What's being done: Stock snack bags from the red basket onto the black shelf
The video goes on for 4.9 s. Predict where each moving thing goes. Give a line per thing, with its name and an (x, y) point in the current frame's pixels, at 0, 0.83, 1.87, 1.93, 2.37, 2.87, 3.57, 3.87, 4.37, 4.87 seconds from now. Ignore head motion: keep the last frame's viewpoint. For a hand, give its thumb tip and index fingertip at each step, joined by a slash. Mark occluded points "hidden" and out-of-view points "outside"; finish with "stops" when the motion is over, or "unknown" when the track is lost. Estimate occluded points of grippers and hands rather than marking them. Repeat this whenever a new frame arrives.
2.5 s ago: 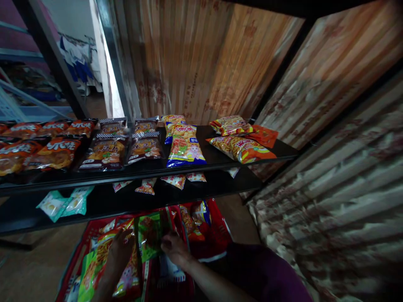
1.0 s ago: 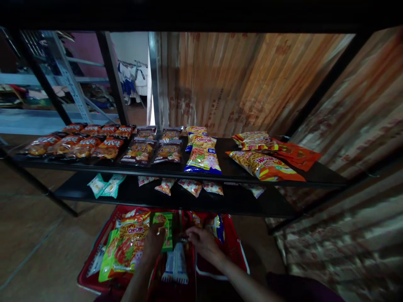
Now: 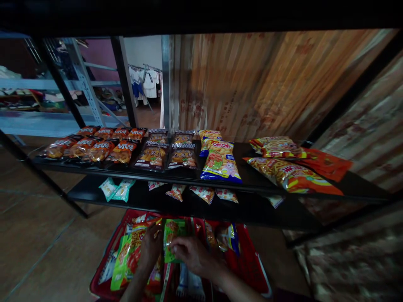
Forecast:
right hand: (175, 248)/(167, 252) (188, 262)/(180, 267) (166, 148)/(162, 146) (166, 146)/(161, 144) (162, 142)/(161, 143) (162, 142)/(162, 140) (154, 140)/(157, 141) (154, 139)/(157, 140) (156, 138)/(158, 138) (181, 137)/(184, 134)

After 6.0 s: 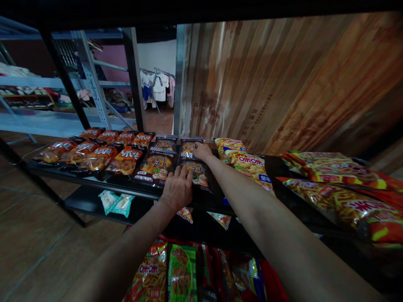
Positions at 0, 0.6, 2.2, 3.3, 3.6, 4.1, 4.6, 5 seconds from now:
yellow and blue snack bag: (251, 172) (251, 172) (262, 183) (246, 178) stops
left hand: (189, 185)/(191, 171) (189, 185)/(191, 171) (274, 208)/(262, 179) (243, 196)/(243, 178) (239, 195)/(241, 179) (239, 195)/(239, 177) (239, 195)/(238, 178) (237, 192)/(237, 179)
right hand: (192, 149)/(194, 147) (192, 148)/(194, 146) (246, 148)/(245, 149) (229, 150)/(230, 150) (229, 151)/(229, 151) (228, 150)/(230, 151) (244, 145)/(240, 151) (249, 163)/(254, 161)

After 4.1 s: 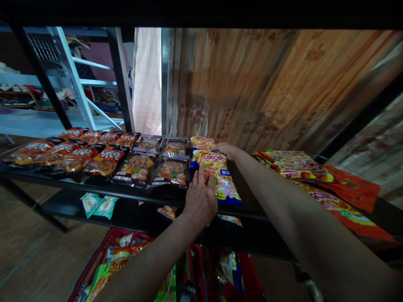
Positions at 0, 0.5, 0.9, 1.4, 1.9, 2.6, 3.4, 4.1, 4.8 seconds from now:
left hand: (211, 190)/(213, 174) (211, 191)/(212, 175) (209, 188)/(211, 176) (208, 186)/(209, 176) (194, 186)/(198, 173) (182, 188)/(183, 182) (203, 196)/(202, 180) (204, 188)/(203, 174) (203, 242)/(215, 225)
right hand: (209, 149)/(210, 150) (221, 144)/(219, 150) (224, 161)/(230, 159) (217, 165)/(220, 159) (218, 167)/(221, 160) (218, 170)/(226, 160) (218, 176)/(225, 162) (218, 173)/(224, 161) (225, 191)/(232, 173)

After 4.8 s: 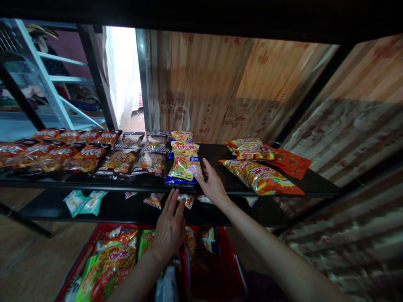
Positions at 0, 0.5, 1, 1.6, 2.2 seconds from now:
left hand: (178, 215)/(187, 201) (188, 196)/(189, 182) (188, 195)/(189, 183) (184, 202)/(189, 192) (159, 274)/(167, 261)
right hand: (196, 174)/(203, 159) (196, 173)/(202, 158) (198, 171)/(201, 155) (197, 172)/(198, 157) (207, 206)/(206, 187)

